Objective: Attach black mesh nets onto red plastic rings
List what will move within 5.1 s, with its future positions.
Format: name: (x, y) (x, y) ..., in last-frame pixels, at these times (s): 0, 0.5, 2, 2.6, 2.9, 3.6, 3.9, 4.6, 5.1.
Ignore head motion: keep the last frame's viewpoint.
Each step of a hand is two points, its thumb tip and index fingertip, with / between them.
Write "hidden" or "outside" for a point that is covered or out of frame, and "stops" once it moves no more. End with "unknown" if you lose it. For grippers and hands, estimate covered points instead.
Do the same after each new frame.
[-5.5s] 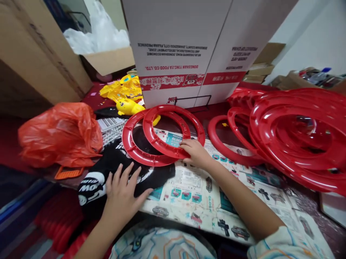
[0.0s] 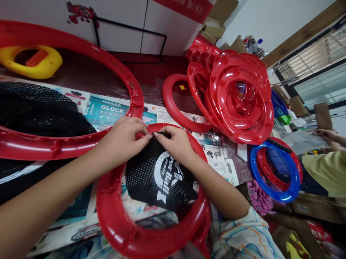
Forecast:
left hand: (152, 134)/(148, 140) (148, 130)/(145, 138) (150, 137)/(158, 131) (151, 140)/(156, 131) (151, 141)/(155, 132) (151, 142)/(156, 132) (151, 141)/(155, 132) (149, 144)/(160, 134) (157, 150)/(161, 135)
right hand: (154, 132)/(156, 138) (153, 132)/(157, 139) (163, 128)/(163, 132) (171, 130)/(169, 133) (171, 130)/(169, 134) (173, 131)/(171, 134) (172, 130)/(172, 133) (170, 131)/(169, 134) (168, 136)/(167, 136)

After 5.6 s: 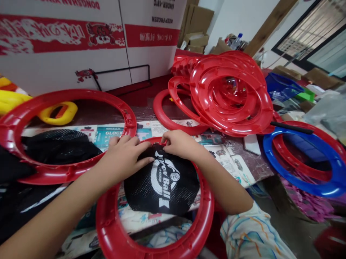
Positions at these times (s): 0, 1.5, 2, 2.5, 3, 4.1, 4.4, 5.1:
red plastic ring: (155, 203) (154, 195) (154, 196) (156, 196) (153, 198) (152, 196) (151, 197) (148, 199)
black mesh net with white Throw Ball logo: (162, 180) (160, 180) (161, 181) (161, 182) (160, 181) (158, 182) (158, 183) (154, 182)
left hand: (150, 155)/(147, 147) (156, 142)/(158, 144) (155, 144)/(161, 145) (155, 146)/(161, 146) (152, 145)/(156, 141) (159, 147)/(164, 146) (159, 149)/(165, 146) (150, 147)/(152, 145)
right hand: (167, 147)/(162, 145) (168, 139)/(162, 140) (168, 139)/(164, 140) (167, 143)/(164, 143) (166, 153)/(174, 147) (171, 145)/(169, 149) (171, 144)/(170, 149) (168, 150)/(167, 150)

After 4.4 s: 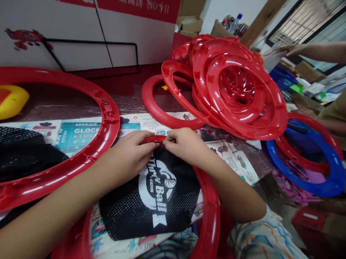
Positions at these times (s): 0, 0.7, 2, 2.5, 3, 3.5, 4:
red plastic ring: (143, 214) (139, 218) (140, 217) (159, 205) (149, 211) (144, 212) (144, 212)
black mesh net with white Throw Ball logo: (151, 193) (146, 193) (147, 193) (153, 183) (148, 190) stops
left hand: (152, 149)/(159, 145) (140, 147)/(142, 144) (148, 151)/(160, 145) (133, 144)/(143, 141) (151, 146)/(158, 141) stops
right hand: (167, 142)/(165, 148) (163, 150)/(162, 150) (169, 142)/(169, 147) (165, 147)/(172, 145) (167, 142)/(165, 144) (165, 140)/(166, 145) (166, 139)/(168, 146)

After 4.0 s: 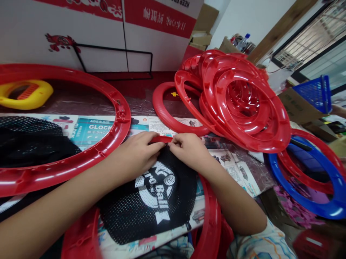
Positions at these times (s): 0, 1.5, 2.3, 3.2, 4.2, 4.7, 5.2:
red plastic ring: (145, 213) (143, 215) (143, 215) (144, 215) (141, 209) (157, 193) (147, 202)
black mesh net with white Throw Ball logo: (150, 193) (144, 194) (139, 192) (139, 195) (138, 195) (159, 187) (144, 189)
left hand: (157, 150)/(164, 144) (151, 155)/(168, 147) (144, 149)/(143, 145) (159, 149)/(165, 139) (156, 154)/(167, 148) unknown
right hand: (172, 144)/(173, 150) (177, 146)/(174, 143) (166, 156)/(172, 159) (168, 148)/(170, 153) (170, 146)/(170, 151) (167, 158)/(168, 155) (169, 161)/(170, 157)

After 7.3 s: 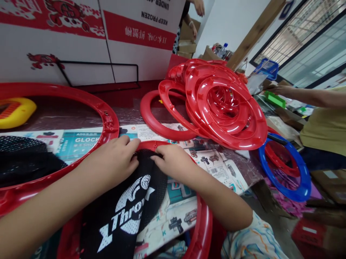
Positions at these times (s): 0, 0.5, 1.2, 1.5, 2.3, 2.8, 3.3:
left hand: (136, 153)/(138, 148) (143, 154)/(148, 150) (142, 154)/(149, 149) (142, 154)/(149, 147) (136, 153)/(138, 153) (136, 156)/(149, 146) (138, 157)/(151, 148)
right hand: (151, 156)/(155, 159) (156, 146)/(158, 155) (157, 143)/(160, 149) (157, 143)/(160, 149) (159, 160)/(158, 160) (159, 149)/(161, 155) (162, 146)/(162, 151)

